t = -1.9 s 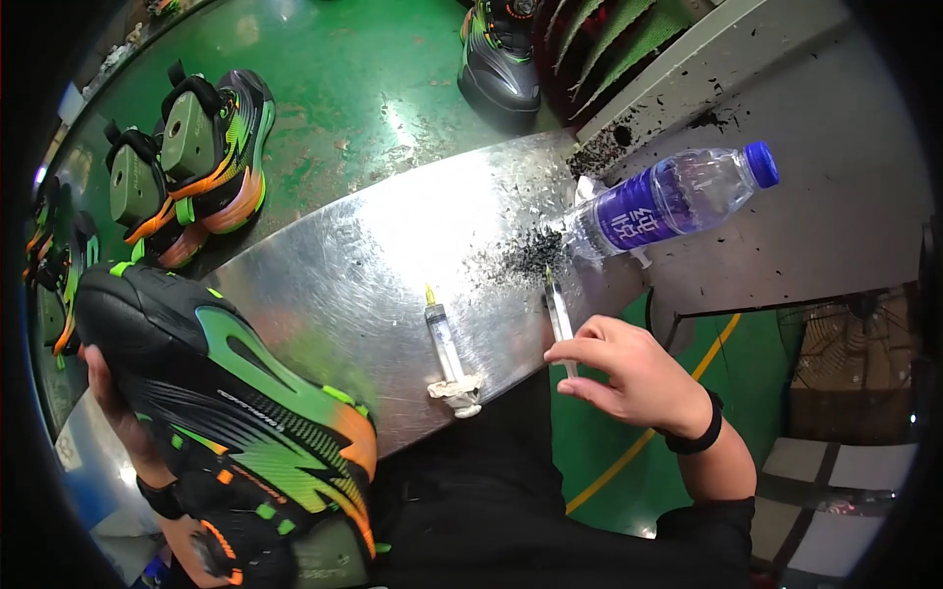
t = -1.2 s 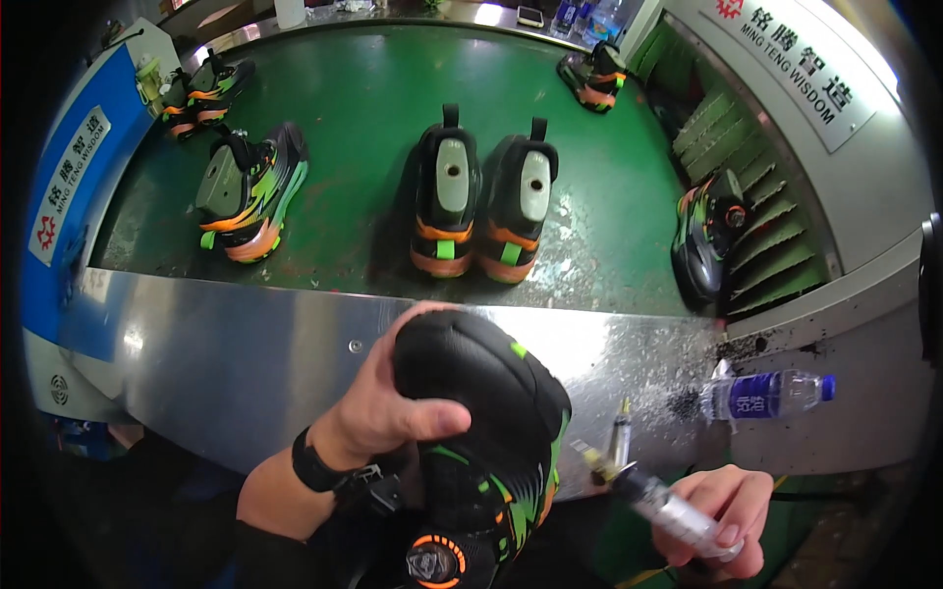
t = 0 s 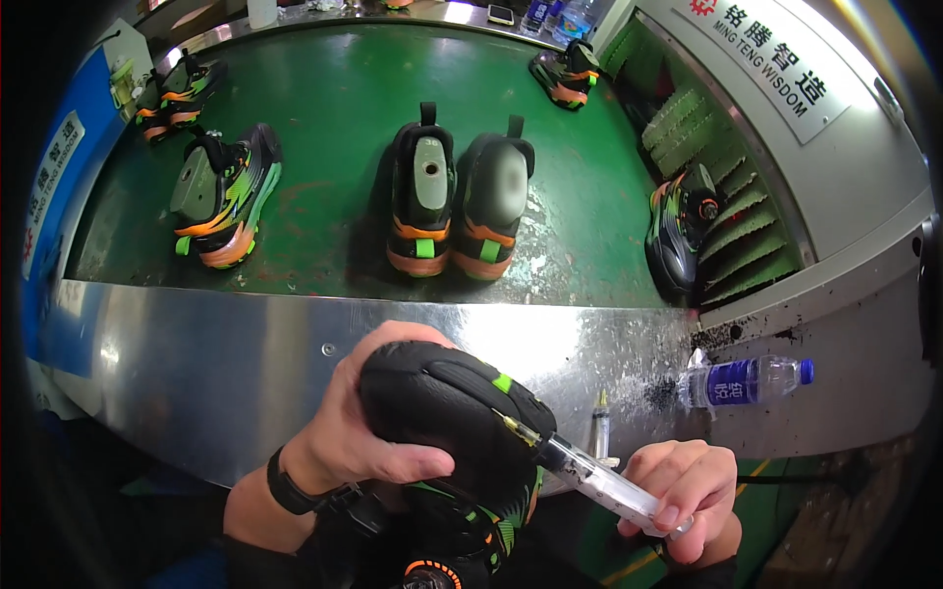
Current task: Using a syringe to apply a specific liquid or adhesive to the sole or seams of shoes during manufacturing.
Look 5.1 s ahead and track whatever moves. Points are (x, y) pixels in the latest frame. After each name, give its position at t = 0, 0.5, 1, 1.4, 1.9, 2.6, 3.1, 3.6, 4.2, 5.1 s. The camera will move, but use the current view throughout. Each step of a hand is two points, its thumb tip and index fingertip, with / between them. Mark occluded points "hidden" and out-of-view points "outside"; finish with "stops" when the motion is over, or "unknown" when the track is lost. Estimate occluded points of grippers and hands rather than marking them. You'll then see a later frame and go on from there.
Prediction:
black, green and orange sneaker: (457, 456) (457, 441) (452, 437) (458, 430) (399, 470) (388, 466) (398, 476) (394, 481) (387, 475) (429, 466)
syringe with black-stained tip: (601, 483) (590, 486) (587, 488) (582, 482) (687, 454) (661, 490) (566, 471) (557, 479) (544, 536) outside
left hand: (452, 480)/(442, 350) (435, 445)/(425, 324) (421, 405)/(406, 308) (419, 388)/(432, 315) (296, 374)/(309, 331) (386, 587)/(410, 543) (404, 556)/(407, 529) (399, 563)/(408, 533) outside/(405, 579) outside/(497, 554)
right hand: (683, 559)/(663, 527) (657, 555)/(640, 530) (642, 553)/(629, 528) (642, 551)/(627, 522) (722, 499)/(703, 474) (687, 552)/(669, 520) (624, 546)/(592, 510) (606, 559)/(583, 518) outside/(572, 575) outside

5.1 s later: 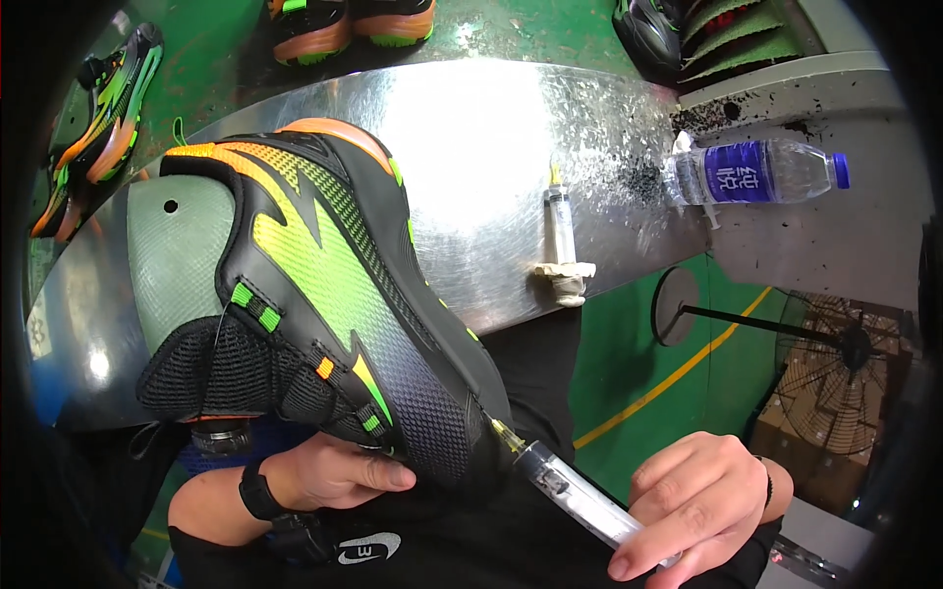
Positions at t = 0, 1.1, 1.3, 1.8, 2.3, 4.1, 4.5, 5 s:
black, green and orange sneaker: (317, 302) (352, 302) (369, 291) (383, 271) (348, 312) outside outside outside
black, green and orange sneaker: (395, 18) (395, 18) (395, 18) (395, 18) (395, 18) (395, 18) (395, 18) outside
syringe with black-stained tip: (582, 501) (633, 514) (636, 505) (576, 476) (702, 400) (653, 236) (659, 252) (675, 268)
left hand: (399, 482)/(435, 422) (456, 459)/(511, 424) (484, 417)/(545, 380) (509, 378)/(575, 345) (443, 456)/(488, 406) outside outside/(454, 11) outside
right hand: outside/(625, 568) outside/(656, 575) outside/(648, 571) (551, 524)/(559, 519) (624, 505)/(659, 485) (660, 295)/(664, 270) (672, 302)/(668, 290) (669, 332)/(669, 301)

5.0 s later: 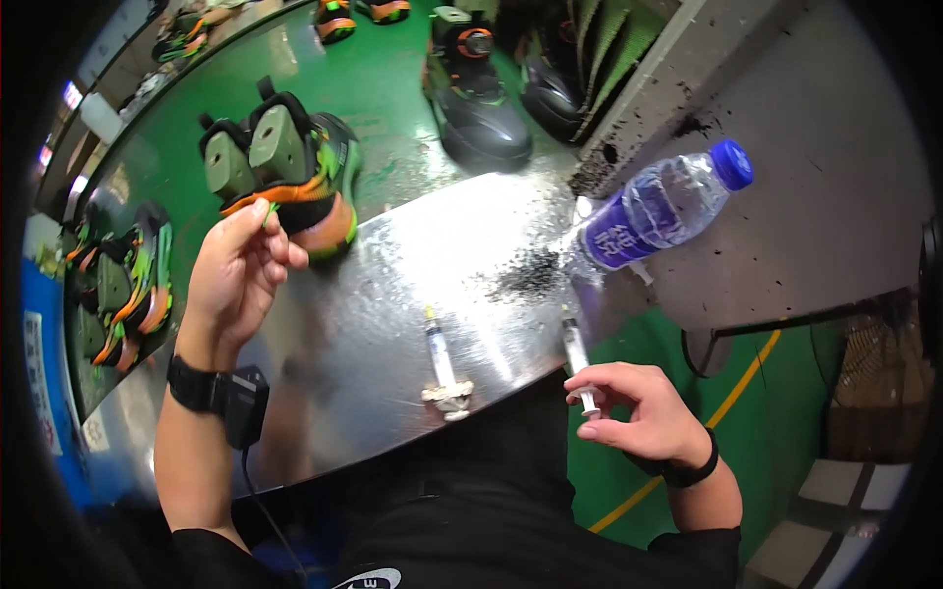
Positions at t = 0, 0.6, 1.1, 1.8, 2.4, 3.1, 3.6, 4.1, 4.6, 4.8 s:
black, green and orange sneaker: (305, 174) (338, 368) (346, 366) (269, 418) (267, 442) (261, 420) (269, 412) (277, 415) (287, 443) (290, 438)
syringe with black-stained tip: (578, 358) (563, 351) (542, 396) (278, 466) (222, 465) (299, 441) (331, 440) (405, 455) (562, 358) (557, 365)
left hand: (255, 203)/(268, 231) (266, 431)/(276, 447) (267, 279)/(265, 261) (217, 432)/(208, 323) (245, 470)/(203, 360) (208, 427)/(200, 320) (184, 391)/(206, 304) (177, 372)/(217, 303) (174, 382)/(188, 341) (217, 482)/(226, 451)
right hand: (580, 422)/(572, 393) (562, 406)/(557, 372) (553, 482)/(546, 433) (323, 559)/(298, 564) (207, 571)/(241, 543) (343, 562)/(332, 519) (383, 546)/(365, 510) (476, 581)/(428, 532) (567, 433)/(565, 390) (565, 433)/(562, 391)

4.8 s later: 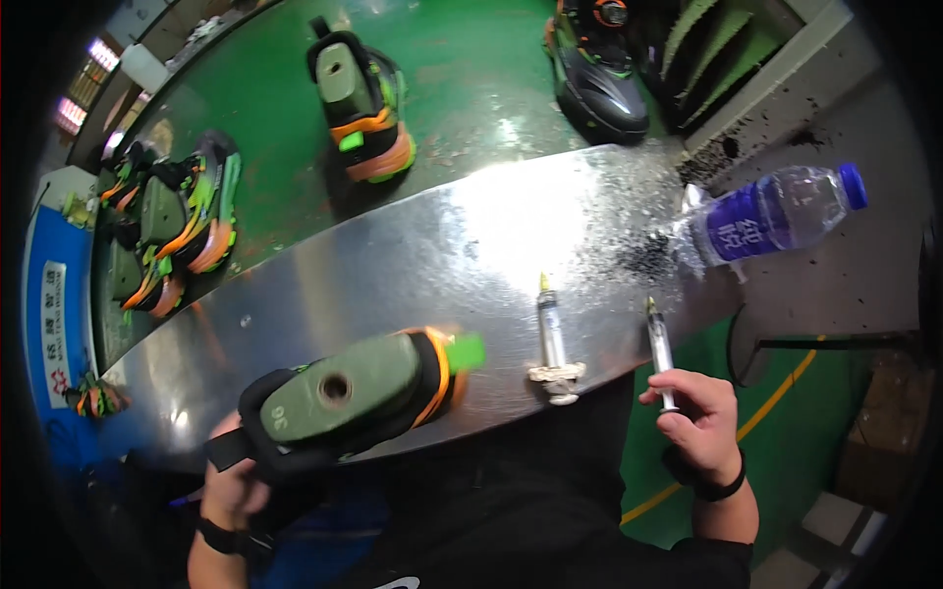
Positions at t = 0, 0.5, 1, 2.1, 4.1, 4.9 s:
black, green and orange sneaker: (346, 401) (383, 410) (387, 419) (384, 419) (437, 404) (350, 396)
syringe with black-stained tip: (662, 350) (637, 436) (484, 395) (479, 474) (607, 557) (663, 326)
left hand: (257, 446)/(269, 410) (391, 545)/(415, 518) (389, 528)/(406, 528) (395, 560)/(412, 555) (528, 484)/(599, 466) (299, 538)/(320, 468)
right hand: (660, 420)/(661, 378) (669, 548)/(646, 489) (558, 532)/(522, 470) outside/(521, 544) outside/(579, 586) (652, 395)/(651, 372)

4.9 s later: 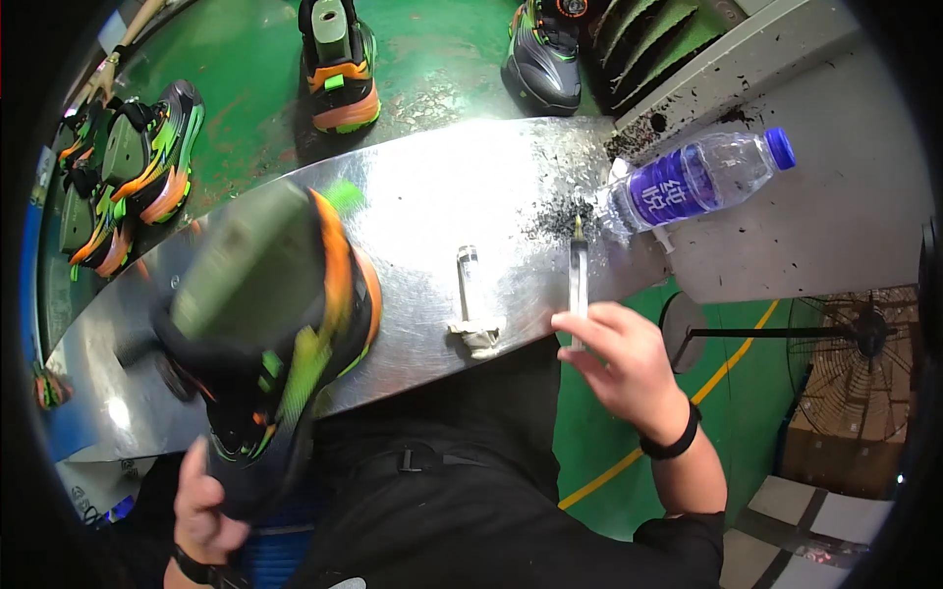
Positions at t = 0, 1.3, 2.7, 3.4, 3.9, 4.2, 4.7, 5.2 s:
black, green and orange sneaker: (273, 339) (247, 280) (229, 281) (263, 375) (255, 405) (249, 413) (249, 417) (275, 394)
syringe with black-stained tip: (578, 280) (583, 245) stops
syringe with tape-wrapped end: (470, 292) (480, 315) (385, 344) (467, 431) (458, 450) (453, 464) (456, 472) (489, 415)
left hand: (218, 483)/(242, 416) (173, 243)/(224, 195) (155, 257)/(214, 200) (151, 397)/(149, 238) (191, 494)/(123, 310) (191, 519)/(117, 328) (114, 365)/(142, 274) (104, 334)/(129, 287)
right hand: (570, 351)/(565, 323) (569, 474)/(535, 379) (585, 473)/(480, 422) (576, 574)/(519, 493) outside/(513, 528) outside/(513, 546) outside/(523, 544) (629, 504)/(537, 470)

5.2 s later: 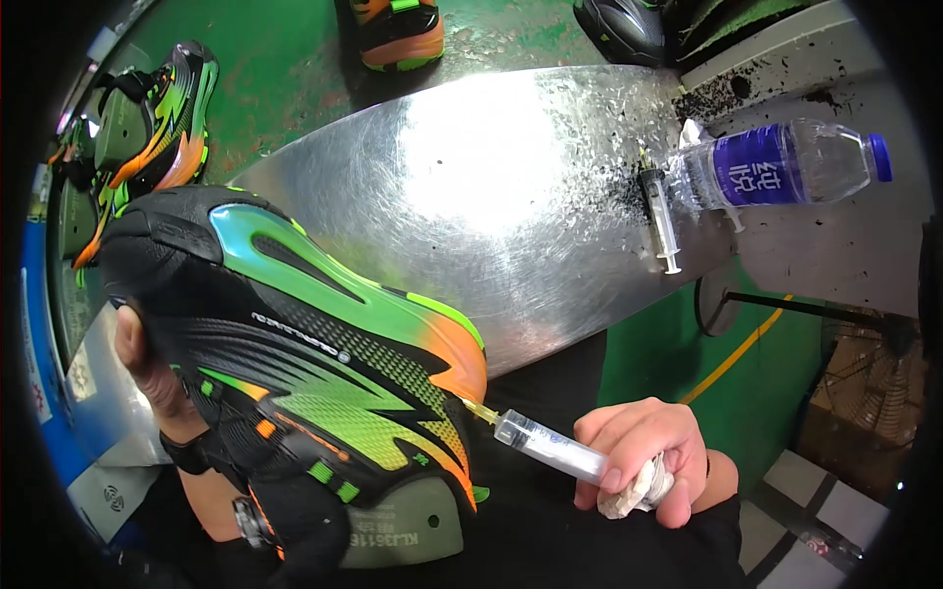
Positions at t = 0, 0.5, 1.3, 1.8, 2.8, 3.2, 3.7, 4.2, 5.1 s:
black, green and orange sneaker: (302, 375) (289, 408) (274, 402) (270, 399) outside outside outside stops
black, green and orange sneaker: (398, 32) (398, 32) (398, 32) (398, 32) (398, 32) (398, 32) (379, 3) (284, 126) (389, 248)
syringe with tape-wrapped end: (558, 452) (547, 423) (492, 398) (491, 407) (627, 336) (642, 321) (616, 287) (591, 286) (621, 333)
left hand: (114, 331)/(138, 274) (128, 334)/(143, 303) (222, 492)/(240, 471) (239, 510)/(245, 466) (478, 33)/(506, 54) outside/(552, 17) outside/(432, 19) (192, 233)/(225, 315) (255, 119)/(259, 109)
right hand: (684, 537)/(595, 490) (658, 509)/(584, 461) (553, 521)/(522, 450) (555, 526)/(522, 456) (632, 403)/(629, 382) (650, 360)/(650, 338) (643, 343)/(651, 340) (609, 347)/(602, 326) (625, 463)/(619, 380)

